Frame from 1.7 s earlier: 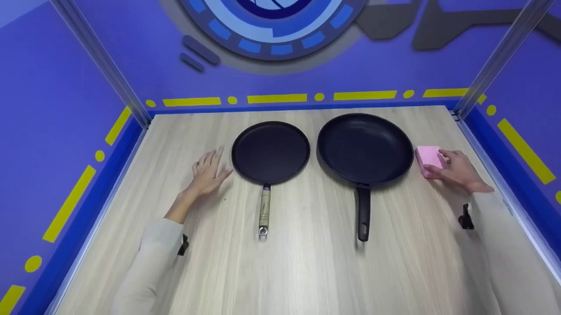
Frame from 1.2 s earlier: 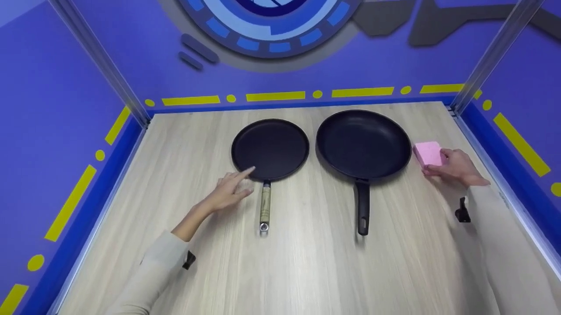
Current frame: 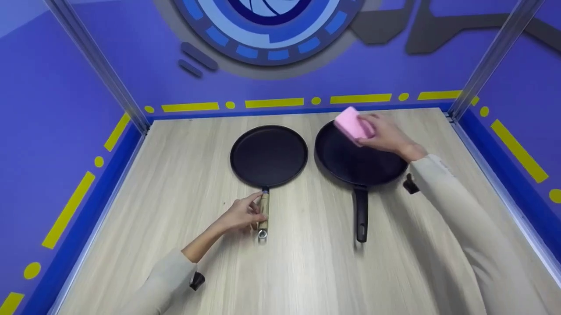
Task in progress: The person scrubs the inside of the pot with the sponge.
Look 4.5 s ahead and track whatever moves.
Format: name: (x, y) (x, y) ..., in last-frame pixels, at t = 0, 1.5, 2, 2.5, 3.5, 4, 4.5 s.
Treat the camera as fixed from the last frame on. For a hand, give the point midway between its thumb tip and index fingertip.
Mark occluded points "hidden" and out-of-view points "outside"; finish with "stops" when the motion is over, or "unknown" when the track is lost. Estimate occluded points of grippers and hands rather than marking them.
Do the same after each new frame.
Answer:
pink sponge: (352, 126) (278, 164) (265, 172) (251, 167) (250, 142) (269, 135) (285, 138)
right hand: (360, 132) (289, 168) (274, 177) (258, 177) (255, 150) (271, 144) (289, 147)

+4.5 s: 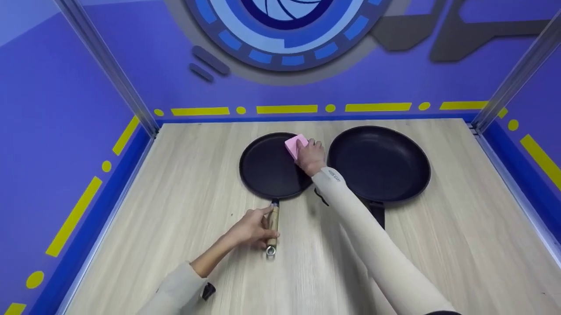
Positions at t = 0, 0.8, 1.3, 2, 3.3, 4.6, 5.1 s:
pink sponge: (297, 147) (301, 159) (289, 172) (286, 175) (288, 180) (275, 183) (267, 182)
right hand: (301, 156) (304, 170) (296, 186) (287, 185) (297, 178) (277, 190) (269, 188)

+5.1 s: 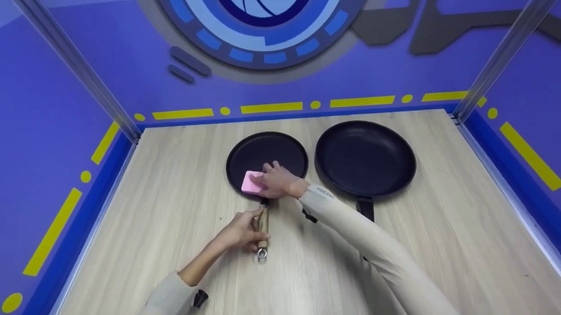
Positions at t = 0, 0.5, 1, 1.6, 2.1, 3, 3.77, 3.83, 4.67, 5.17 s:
pink sponge: (255, 183) (251, 181) (241, 164) (259, 143) (249, 149) (268, 144) hidden hidden (273, 152) (252, 178)
right hand: (257, 188) (254, 187) (244, 169) (259, 147) (249, 152) (269, 150) unknown

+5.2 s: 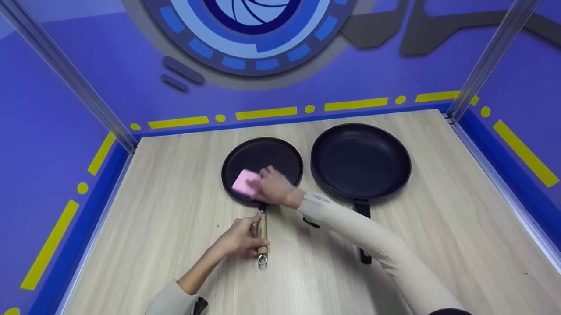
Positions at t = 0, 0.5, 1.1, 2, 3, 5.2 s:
pink sponge: (248, 184) (278, 157) (263, 183) (339, 143) (344, 153) hidden
left hand: (269, 230) (268, 230) (269, 230) (289, 211) (373, 225) (373, 227)
right hand: (256, 189) (279, 166) (270, 191) (343, 150) (348, 159) unknown

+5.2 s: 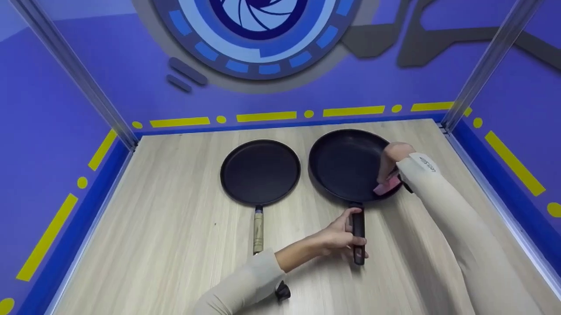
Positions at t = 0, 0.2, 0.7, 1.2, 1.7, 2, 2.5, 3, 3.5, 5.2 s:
pink sponge: hidden (381, 185) (355, 186) (332, 175) (327, 155) (339, 145) (352, 145) (344, 152) (334, 161) (364, 152)

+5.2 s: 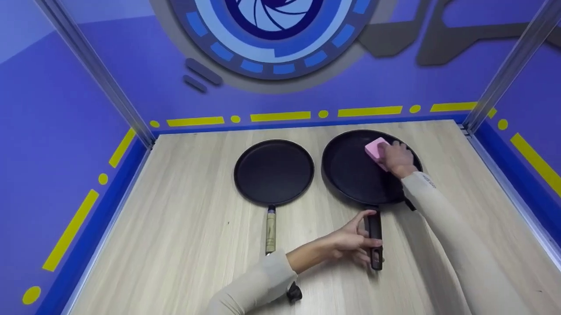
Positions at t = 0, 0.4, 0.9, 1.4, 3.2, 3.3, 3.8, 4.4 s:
pink sponge: (380, 153) (366, 161) (343, 170) (367, 161) (386, 159) (383, 161) (346, 176) (383, 162)
right hand: (381, 157) (367, 164) (343, 173) (369, 165) (387, 164) (385, 167) (351, 182) (385, 168)

